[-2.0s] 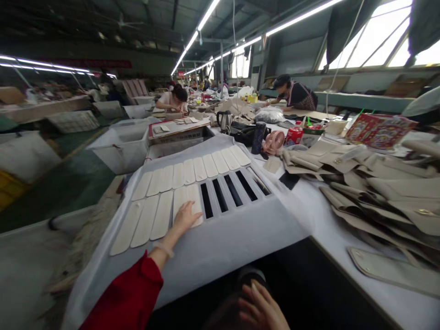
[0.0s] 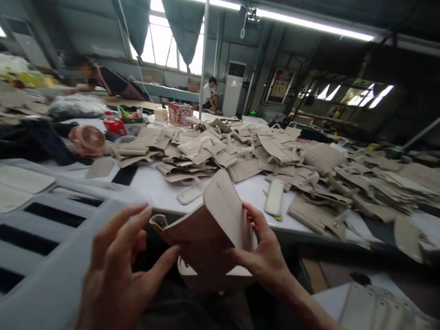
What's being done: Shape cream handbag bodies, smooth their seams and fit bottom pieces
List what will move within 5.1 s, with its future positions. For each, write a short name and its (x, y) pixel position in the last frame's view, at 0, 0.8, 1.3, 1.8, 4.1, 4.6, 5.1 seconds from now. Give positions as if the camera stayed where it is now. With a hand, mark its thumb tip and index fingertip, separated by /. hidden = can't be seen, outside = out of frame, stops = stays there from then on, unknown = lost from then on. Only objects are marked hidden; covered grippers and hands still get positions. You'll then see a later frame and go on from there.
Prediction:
cream handbag body: (203, 249) (219, 263) (212, 271) (206, 277) hidden hidden (217, 274)
cream oblong bottom piece: (227, 209) (232, 237) (248, 249) (219, 253) hidden hidden (224, 252)
left hand: (174, 247)/(157, 211) (198, 256)/(199, 251) (275, 274)/(273, 250) (183, 252)/(191, 247) unknown
right hand: (225, 249)/(239, 206) (246, 253)/(244, 222) (228, 264)/(228, 231) (226, 281)/(216, 244) unknown

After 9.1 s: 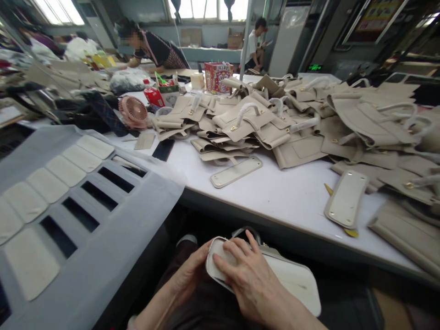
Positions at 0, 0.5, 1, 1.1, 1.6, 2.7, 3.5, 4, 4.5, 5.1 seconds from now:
cream handbag body: (237, 291) (239, 292) (239, 290) (239, 289) (241, 294) (250, 278) (260, 282) (258, 275) (285, 303) (262, 283)
cream oblong bottom piece: (263, 277) (261, 277) (262, 277) (263, 277) (265, 278) (267, 275) (273, 277) (265, 271) (277, 280) (261, 272)
left hand: (208, 247)/(220, 241) (210, 247)/(222, 240) (212, 250)/(219, 238) (214, 250)/(220, 237) (211, 247)/(220, 239) (297, 301)/(327, 313) (318, 314)/(331, 321) (310, 296)/(326, 308) (328, 279)/(341, 292) (313, 272)/(326, 292)
right hand: (230, 278)/(212, 261) (230, 276)/(210, 260) (234, 277)/(216, 254) (236, 277)/(219, 252) (235, 281)/(221, 255) unknown

